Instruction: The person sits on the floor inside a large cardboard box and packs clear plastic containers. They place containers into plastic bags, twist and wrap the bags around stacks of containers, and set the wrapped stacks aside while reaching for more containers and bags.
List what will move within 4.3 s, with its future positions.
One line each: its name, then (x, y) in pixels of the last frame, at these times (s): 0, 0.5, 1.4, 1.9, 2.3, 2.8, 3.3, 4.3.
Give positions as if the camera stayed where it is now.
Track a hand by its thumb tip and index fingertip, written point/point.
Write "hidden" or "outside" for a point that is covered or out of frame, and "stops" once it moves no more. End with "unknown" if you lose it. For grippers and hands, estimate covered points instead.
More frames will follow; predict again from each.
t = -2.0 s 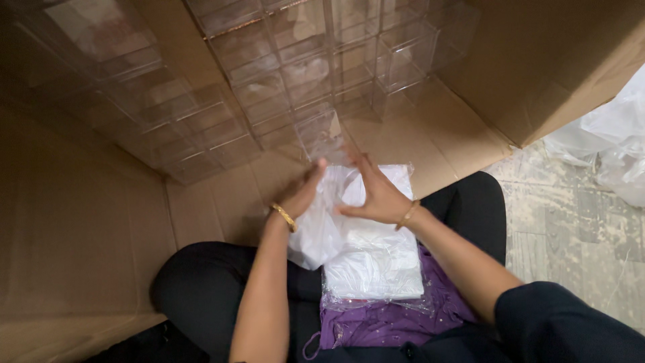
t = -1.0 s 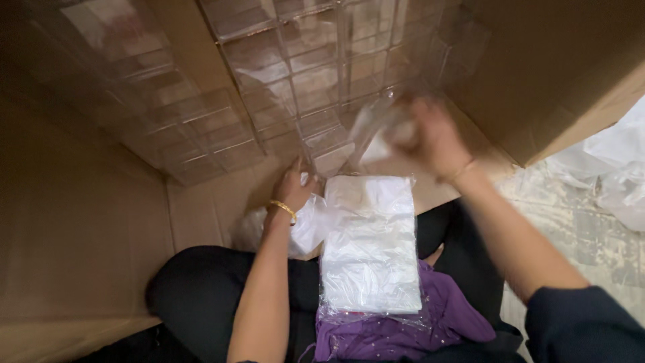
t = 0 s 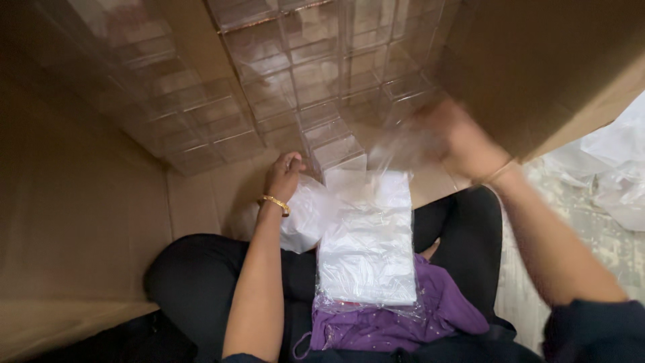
clear plastic container: (401, 149) (349, 180) stops
bunch of thin plastic bags: (302, 214) (291, 219) (237, 192) (242, 182) (269, 156) (243, 170) (302, 180) (333, 237)
large cardboard box: (300, 125) (300, 125) (321, 129) (314, 130) (316, 129) (310, 121) (310, 118) (307, 127)
left hand: (299, 156)/(297, 155) (293, 176)/(288, 174) (292, 176)/(285, 170) (308, 172)/(299, 170) (335, 171)/(322, 172) (311, 171)/(298, 173) (295, 119)/(297, 129) (330, 169)/(326, 160)
right hand: (421, 157)/(414, 120) (461, 148)/(507, 121) (539, 134)/(559, 127) (530, 123)/(587, 99) (524, 124)/(559, 103) (522, 130)/(558, 112) (531, 134)/(601, 108) (361, 188)/(358, 184)

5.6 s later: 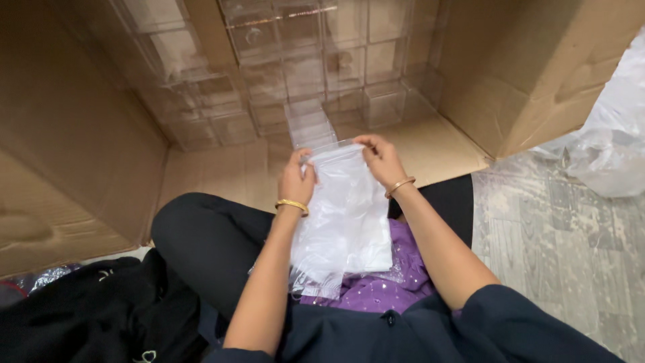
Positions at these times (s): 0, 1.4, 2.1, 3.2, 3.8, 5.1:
clear plastic container: (338, 163) (561, 172) stops
clear plastic container: (314, 137) (314, 137) (314, 137) (355, 186) (429, 198) hidden
bunch of thin plastic bags: (333, 222) (332, 225) (332, 224) (339, 229) (336, 235) (343, 224)
left hand: (311, 160)/(308, 151) (327, 164)/(333, 161) (325, 154)/(330, 166) (327, 180)/(326, 174) (342, 177)/(343, 169) (342, 164)/(342, 170)
right hand: (361, 147)/(354, 139) (539, 169)/(544, 163) (357, 164)/(351, 169) (379, 178)/(379, 168) (467, 196)/(446, 197) (368, 167)/(362, 167)

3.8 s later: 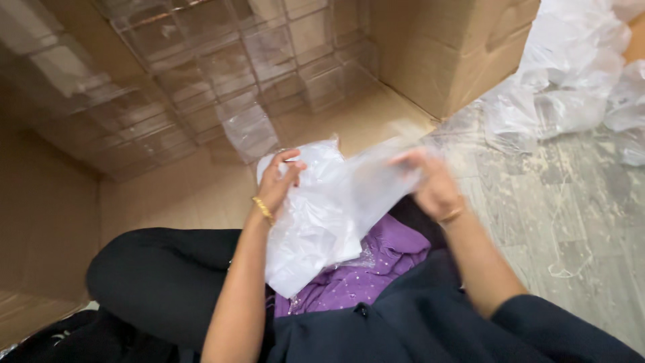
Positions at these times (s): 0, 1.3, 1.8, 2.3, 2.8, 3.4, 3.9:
clear plastic container: (251, 133) (251, 133) (251, 133) (282, 150) (312, 173) (323, 173) (349, 193)
bunch of thin plastic bags: (307, 227) (312, 214) (302, 192) (309, 198) (316, 216) (321, 221) (318, 226)
left hand: (300, 166)/(300, 157) (297, 154)/(299, 159) (260, 136)/(256, 143) (263, 146)/(263, 146) (293, 157)/(294, 157) (295, 167)/(296, 168) (312, 149)/(309, 154)
right hand: (426, 160)/(407, 165) (324, 151)/(319, 152) (304, 111)/(302, 110) (317, 126)/(310, 116) (348, 157)/(343, 145) (345, 157)/(347, 151) (357, 165)/(336, 170)

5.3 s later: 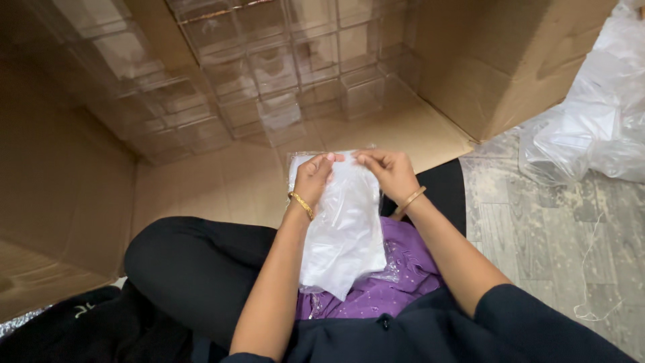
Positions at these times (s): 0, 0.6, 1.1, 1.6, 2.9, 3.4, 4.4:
clear plastic container: (281, 117) (289, 128) (350, 174) (363, 189) (553, 146) stops
clear plastic container: (362, 93) (362, 93) (362, 93) (362, 93) (363, 99) (323, 109) (323, 109)
clear plastic container: (398, 77) hidden hidden hidden hidden (390, 73) (335, 129)
bunch of thin plastic bags: (341, 224) (307, 187) (337, 218) (336, 224) (340, 215) (343, 203) (344, 213)
left hand: (332, 154)/(342, 161) (270, 133)/(265, 130) (315, 154)/(318, 152) (327, 159)/(329, 152) (321, 159)/(328, 155) (316, 154)/(325, 150) (323, 155)/(334, 158)
right hand: (362, 160)/(356, 161) (304, 103)/(295, 97) (376, 147)/(372, 142) (382, 167)/(368, 163) (373, 110)/(369, 74) (379, 107)/(375, 91) (354, 151)/(351, 149)

